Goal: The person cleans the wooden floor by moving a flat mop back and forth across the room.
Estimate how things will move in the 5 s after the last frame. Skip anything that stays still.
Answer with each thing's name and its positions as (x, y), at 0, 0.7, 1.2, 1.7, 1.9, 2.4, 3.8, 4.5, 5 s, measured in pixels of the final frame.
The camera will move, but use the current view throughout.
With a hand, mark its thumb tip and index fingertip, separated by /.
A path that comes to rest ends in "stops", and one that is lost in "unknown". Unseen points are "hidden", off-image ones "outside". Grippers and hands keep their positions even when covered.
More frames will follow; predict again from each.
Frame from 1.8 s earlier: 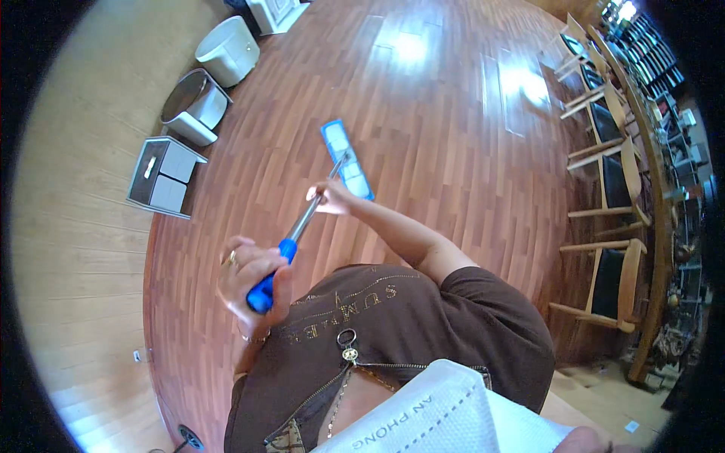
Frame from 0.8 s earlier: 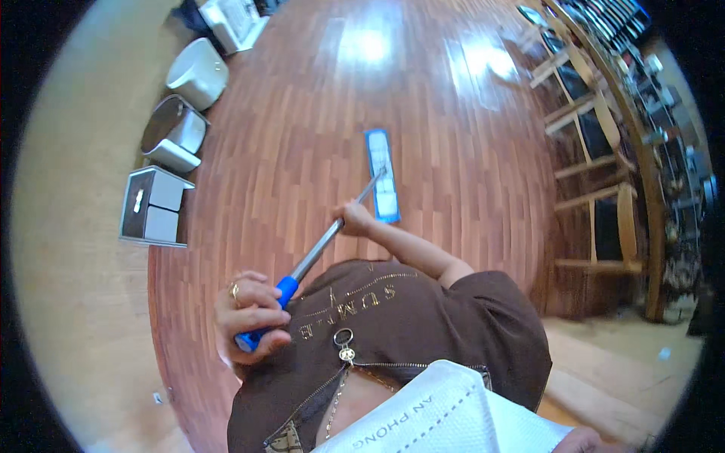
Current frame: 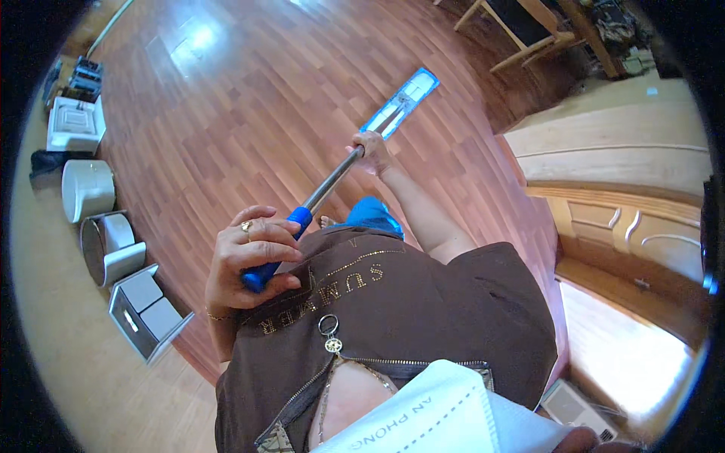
blue flat mop with metal handle: (343, 168) (424, 200) (447, 253) (452, 298) (476, 301) (497, 336) (286, 190) (351, 258) (416, 318)
left hand: (303, 285)/(297, 255) (369, 239)/(380, 222) (427, 278)/(436, 273) (463, 447)/(479, 433) (493, 434)/(499, 425) (477, 313)/(477, 300) (291, 160)/(292, 158) (334, 229)/(340, 223) (407, 289)/(405, 289)
right hand: (347, 152)/(358, 151) (427, 191)/(434, 198) (443, 244)/(448, 246) (416, 257)/(418, 247) (422, 273)/(428, 234) (511, 442)/(536, 411) (315, 283)/(315, 269) (409, 404)/(408, 383) outside/(431, 436)

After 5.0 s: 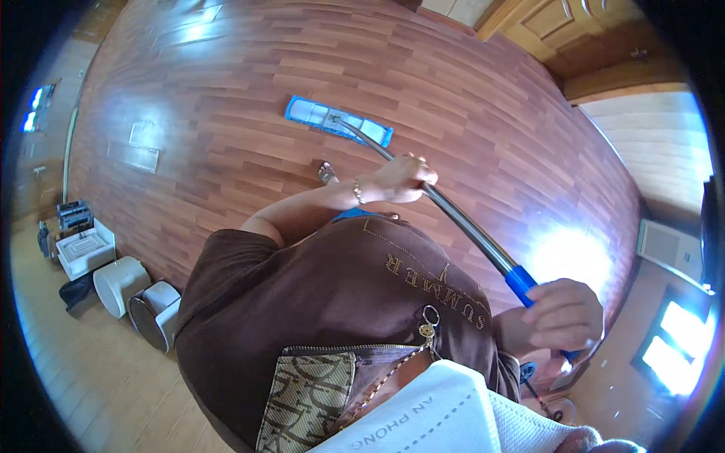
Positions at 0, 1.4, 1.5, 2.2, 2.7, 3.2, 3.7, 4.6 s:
blue flat mop with metal handle: (436, 197) (354, 170) (322, 170) (280, 237) (320, 237) (384, 204) (463, 241) (348, 227)
left hand: (423, 186)/(420, 187) (359, 165)/(358, 165) (325, 158)/(323, 161) (282, 226)/(280, 225) (322, 227)/(320, 222) (386, 190)/(387, 190) (464, 228)/(464, 228) (355, 210)/(354, 209)
right hand: (536, 384)/(533, 341) (475, 253)/(472, 244) (413, 226)/(413, 223) (361, 257)/(363, 249) (417, 255)/(424, 252) (469, 333)/(474, 312) (519, 419)/(541, 374) (498, 306)/(469, 271)

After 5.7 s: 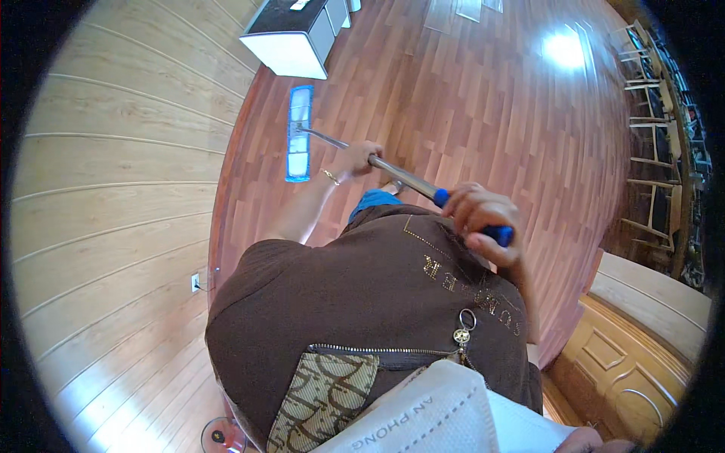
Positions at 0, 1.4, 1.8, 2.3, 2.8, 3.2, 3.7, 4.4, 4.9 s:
blue flat mop with metal handle: (385, 165) (491, 259) (483, 201) (444, 143) (517, 192) (508, 286) (423, 317) (413, 322) (462, 337)
left hand: (374, 168)/(376, 163) (474, 251)/(481, 250) (458, 184)/(498, 164) (365, 78)/(365, 36) (520, 81)/(526, 74) (570, 240)/(572, 244) (496, 309)/(494, 319) (490, 328)/(492, 331) (504, 320)/(509, 325)
right hand: (467, 246)/(473, 238) (438, 388)/(456, 382) (455, 216)/(468, 197) (430, 155)/(436, 155) (485, 194)/(484, 193) (477, 276)/(477, 278) (396, 305)/(389, 308) (384, 306)/(375, 306) (439, 338)/(442, 342)

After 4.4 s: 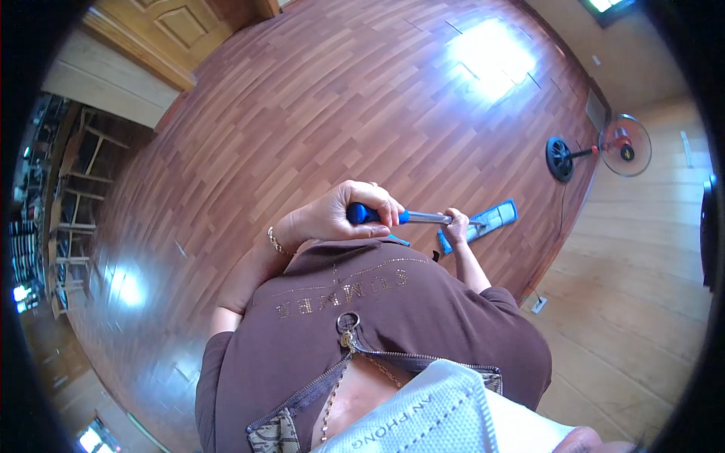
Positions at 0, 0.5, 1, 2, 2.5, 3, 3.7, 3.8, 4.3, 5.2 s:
blue flat mop with metal handle: (431, 217) (393, 173) (318, 194) (306, 343) (284, 308) (304, 175) (410, 175) (413, 185) (398, 201) (278, 218)
left hand: (389, 238)/(386, 231) (372, 243)/(371, 238) (371, 262)/(358, 267) (419, 398)/(375, 420) (382, 443)/(333, 440) (297, 269)/(286, 260) (367, 197)/(370, 185) (364, 200)/(368, 189) (334, 225)/(334, 217) (283, 319)/(269, 323)
right hand: (436, 214)/(444, 219) (404, 153)/(403, 147) (304, 181)/(306, 174) (301, 317)/(297, 315) (287, 282)/(286, 276) (317, 157)/(315, 154) (420, 167)/(429, 171) (420, 180)/(429, 187) (412, 192)/(421, 197) (285, 194)/(293, 182)

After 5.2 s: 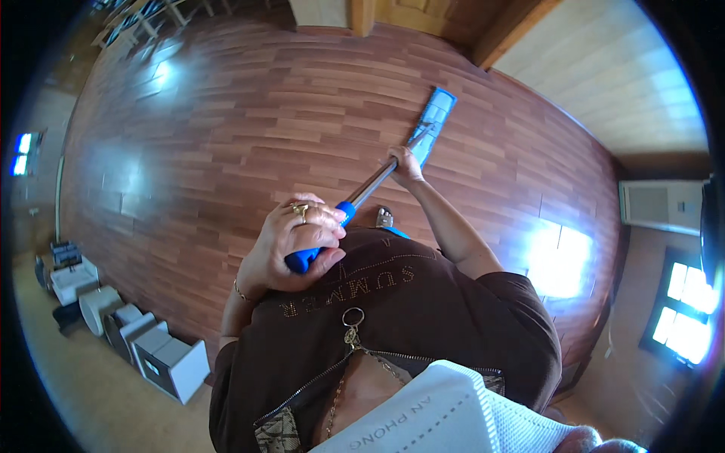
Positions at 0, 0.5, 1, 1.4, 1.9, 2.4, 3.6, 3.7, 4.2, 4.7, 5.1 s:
blue flat mop with metal handle: (379, 177) (274, 229) (247, 295) (253, 241) (346, 141) (460, 155) (388, 224) (378, 218) (329, 167) (276, 131) (297, 134)
left hand: (342, 251)/(335, 244) (308, 340)/(287, 341) (310, 431)/(267, 415) (265, 368)/(243, 352) (331, 221)/(322, 213) (432, 197)/(438, 184) (316, 300)/(304, 276) (303, 317)/(288, 296) (318, 252)/(302, 251) (308, 172)/(293, 170) (318, 173)/(292, 147)
right hand: (382, 162)/(396, 162) (277, 209)/(280, 197) (264, 269)/(264, 266) (270, 219)/(269, 214) (349, 138)/(352, 131) (457, 154)/(459, 149) (396, 212)/(402, 211) (386, 204)/(394, 203) (339, 155)/(333, 131) (284, 174)/(276, 151) (337, 176)/(330, 142)

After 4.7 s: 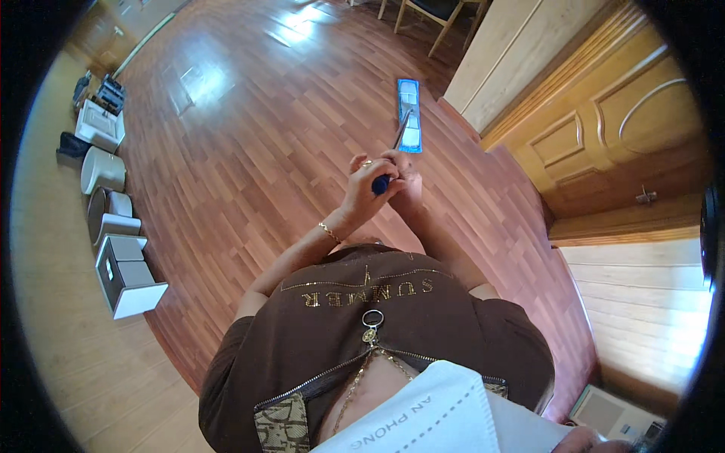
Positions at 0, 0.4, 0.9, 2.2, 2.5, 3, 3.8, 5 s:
blue flat mop with metal handle: (399, 140) (419, 153) (470, 260) (304, 252) (293, 290) (341, 242) (458, 247) (358, 157)
left hand: (402, 186)/(393, 176) (406, 193)/(399, 162) (459, 261)/(457, 257) (302, 238)/(298, 244) (291, 283)/(287, 287) (340, 238)/(333, 242) (449, 249)/(444, 242) (359, 156)/(352, 155)
right hand: (375, 177)/(383, 156) (424, 204)/(439, 175) (563, 362)/(598, 322) (369, 273)/(367, 264) (339, 293)/(343, 286) (429, 251)/(435, 241) (468, 393)/(485, 359) (389, 208)/(393, 198)

